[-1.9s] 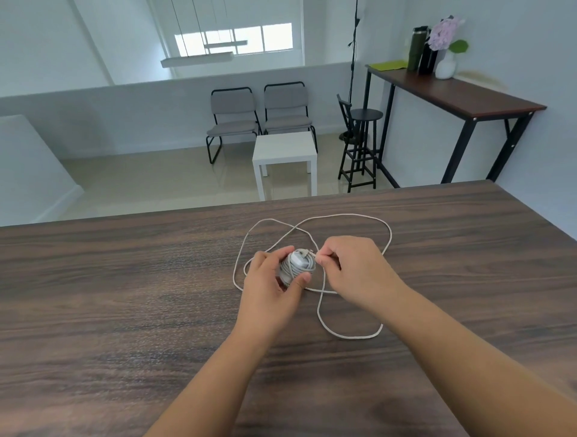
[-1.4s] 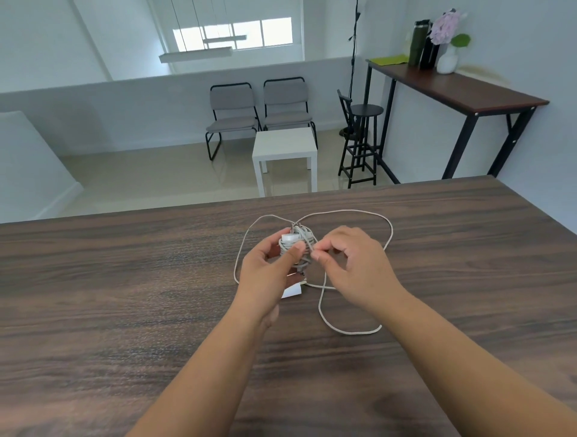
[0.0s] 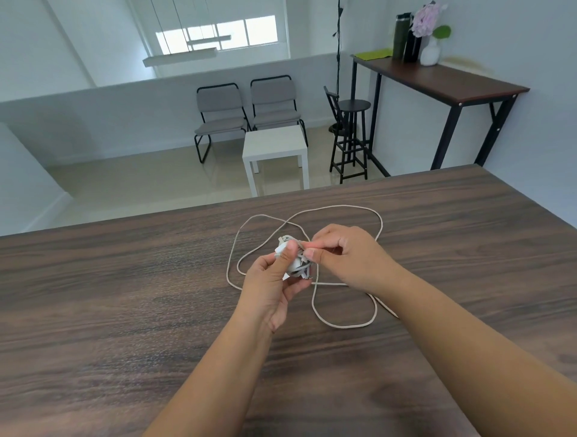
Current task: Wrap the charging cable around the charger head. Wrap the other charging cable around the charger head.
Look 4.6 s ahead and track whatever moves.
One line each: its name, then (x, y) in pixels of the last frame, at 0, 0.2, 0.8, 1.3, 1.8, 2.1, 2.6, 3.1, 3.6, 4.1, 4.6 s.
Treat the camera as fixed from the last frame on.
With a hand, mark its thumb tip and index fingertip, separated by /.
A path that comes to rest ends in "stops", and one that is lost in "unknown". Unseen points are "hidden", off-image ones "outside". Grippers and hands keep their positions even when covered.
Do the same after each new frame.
white charger with bundled cable: (294, 259) (294, 257) (291, 258) (295, 259) (295, 261) (276, 298) (274, 336) stops
white square charger with cable: (279, 282) (279, 282) (279, 282) (279, 282) (279, 282) (279, 282) (279, 282) (274, 277) (279, 269) (299, 261) (288, 226)
left hand: (294, 243)/(294, 252) (292, 240)/(293, 251) (298, 246)/(284, 252) (302, 247)/(289, 251) (298, 251)/(291, 254) (295, 314)/(271, 287) (296, 358)/(278, 303) (274, 287)/(272, 301) (278, 272)/(273, 262) (297, 260)/(300, 246) (281, 231)/(289, 217)
right hand: (305, 252)/(297, 247) (311, 264)/(296, 246) (311, 260)/(310, 260) (313, 262)/(316, 264) (313, 268)/(310, 259) (339, 276)/(329, 264) (330, 291)/(318, 287) (307, 284)/(293, 264) (304, 290)/(292, 280) (311, 235)/(295, 207) (323, 222)/(308, 226)

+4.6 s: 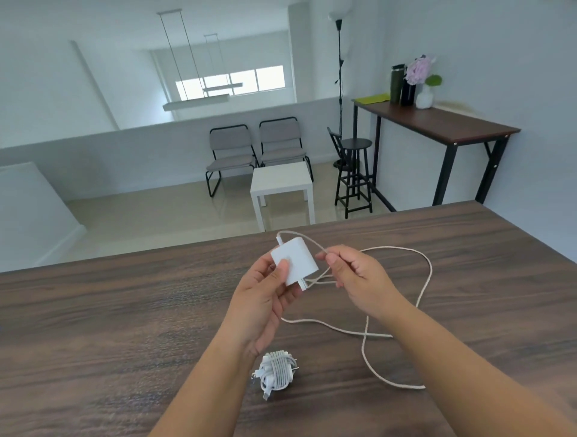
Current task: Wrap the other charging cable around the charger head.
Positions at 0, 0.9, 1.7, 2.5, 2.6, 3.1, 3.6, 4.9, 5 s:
white square charger with cable: (294, 261) (327, 284) (341, 289) (367, 272) (356, 263) (402, 328) (387, 279) (407, 324) (415, 318)
left hand: (287, 263)/(295, 249) (329, 290)/(323, 251) (332, 294)/(335, 265) (365, 273)/(356, 255) (355, 266)/(357, 252) (413, 331)/(412, 304) (394, 280)/(382, 253) (411, 333)/(403, 295) (420, 327)/(410, 288)
right hand: (328, 254)/(314, 258) (348, 290)/(356, 291) (343, 270)/(336, 285) (405, 302)/(399, 313) (415, 286)/(405, 294) (449, 249)/(441, 252) (419, 269)/(396, 279) (402, 277)/(410, 282) (407, 270)/(417, 284)

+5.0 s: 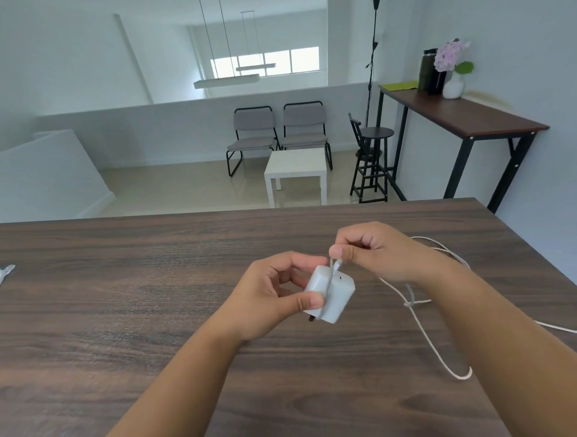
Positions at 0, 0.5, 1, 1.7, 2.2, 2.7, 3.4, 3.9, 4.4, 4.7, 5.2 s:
white square charger with cable: (329, 294) (300, 244) (319, 266) (332, 302) (329, 281) (300, 248) (318, 285) (319, 283) (302, 249) (294, 257) (294, 254)
left hand: (322, 299)/(325, 266) (291, 246)/(290, 230) (322, 272)/(309, 246) (326, 305)/(331, 275) (321, 285)/(322, 255) (294, 248)/(291, 232) (315, 286)/(319, 255) (310, 277)/(318, 248) (298, 255)/(289, 228) (291, 261)/(282, 235) (289, 257)/(281, 236)
right hand: (326, 250)/(340, 264) (327, 271)/(344, 288) (327, 285)/(334, 293) (330, 265)/(347, 268) (327, 251)/(334, 269) (321, 284)/(310, 276) (326, 265)/(332, 272) (321, 252)/(321, 277) (314, 286)/(312, 296) (312, 291)/(325, 302) (316, 292)/(318, 297)

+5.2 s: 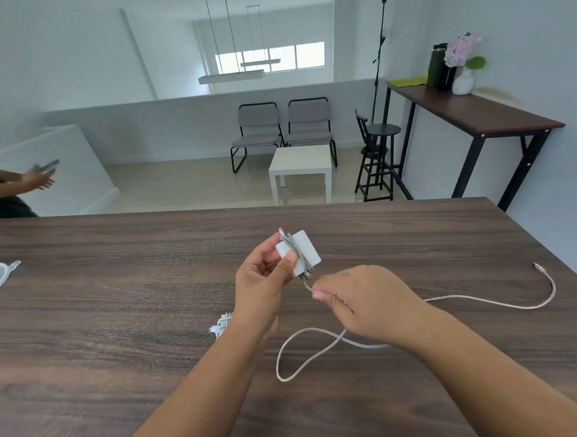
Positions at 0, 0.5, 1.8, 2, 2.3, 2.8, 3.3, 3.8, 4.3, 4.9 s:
white square charger with cable: (298, 253) (312, 274) (326, 267) (317, 252) (307, 251) (306, 255) (313, 256) (311, 255) (307, 258) (326, 293)
left hand: (294, 256)/(285, 235) (313, 280)/(313, 248) (318, 269)/(318, 241) (314, 254)/(308, 233) (304, 253)/(295, 229) (303, 257)/(294, 235) (308, 258)/(300, 234) (306, 260)/(300, 235) (302, 261)/(300, 237) (323, 289)/(332, 261)
right hand: (322, 294)/(323, 299) (332, 250)/(329, 256) (329, 276)/(330, 286) (322, 281)/(328, 294) (319, 282)/(324, 301) (322, 292)/(325, 300) (329, 291)/(334, 300) (327, 283)/(328, 294) (328, 279)/(325, 288) (334, 282)/(348, 279)

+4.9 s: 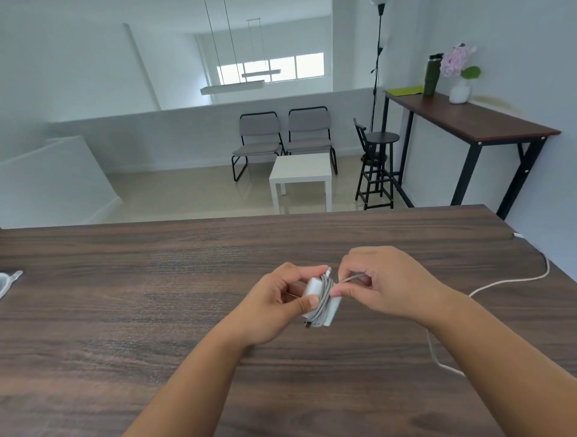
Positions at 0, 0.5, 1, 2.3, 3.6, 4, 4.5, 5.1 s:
white square charger with cable: (322, 301) (319, 287) (312, 277) (307, 260) (324, 288) (317, 267) (304, 256) (327, 292)
left hand: (320, 297)/(328, 269) (315, 276)/(313, 254) (316, 276)/(318, 257) (311, 278)/(301, 239) (324, 306)/(322, 263) (320, 280)/(309, 243) (312, 265)/(292, 239) (326, 302)/(327, 265)
right hand: (330, 290)/(344, 287) (334, 270)/(340, 275) (331, 271)/(338, 277) (321, 267)/(314, 266) (333, 263)/(332, 269) (326, 271)/(320, 274) (321, 292)/(314, 293) (337, 265)/(341, 276)

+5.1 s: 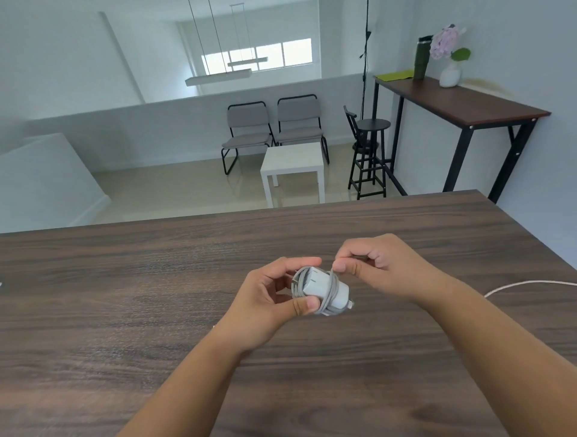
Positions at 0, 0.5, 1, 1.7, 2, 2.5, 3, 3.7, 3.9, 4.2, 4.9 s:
white square charger with cable: (322, 291) (325, 269) (321, 259) (329, 299) (329, 290) (314, 263) (320, 259) (342, 296) (343, 300) (340, 275) (318, 269)
left hand: (321, 302)/(321, 262) (324, 284)/(316, 241) (316, 270)/(308, 237) (327, 308)/(327, 271) (325, 301)/(322, 261) (312, 274)/(304, 244) (317, 266)/(307, 242) (341, 307)/(336, 271) (340, 310)/(338, 272) (335, 287)/(329, 251) (324, 282)/(309, 248)
right hand: (332, 262)/(336, 273) (325, 279)/(327, 295) (313, 294)/(307, 297) (337, 275)/(337, 282) (331, 259)/(337, 280) (314, 282)/(316, 303) (316, 289)/(321, 303) (344, 269)/(349, 281) (346, 263)/(349, 282) (337, 283)/(338, 297) (334, 289)/(335, 296)

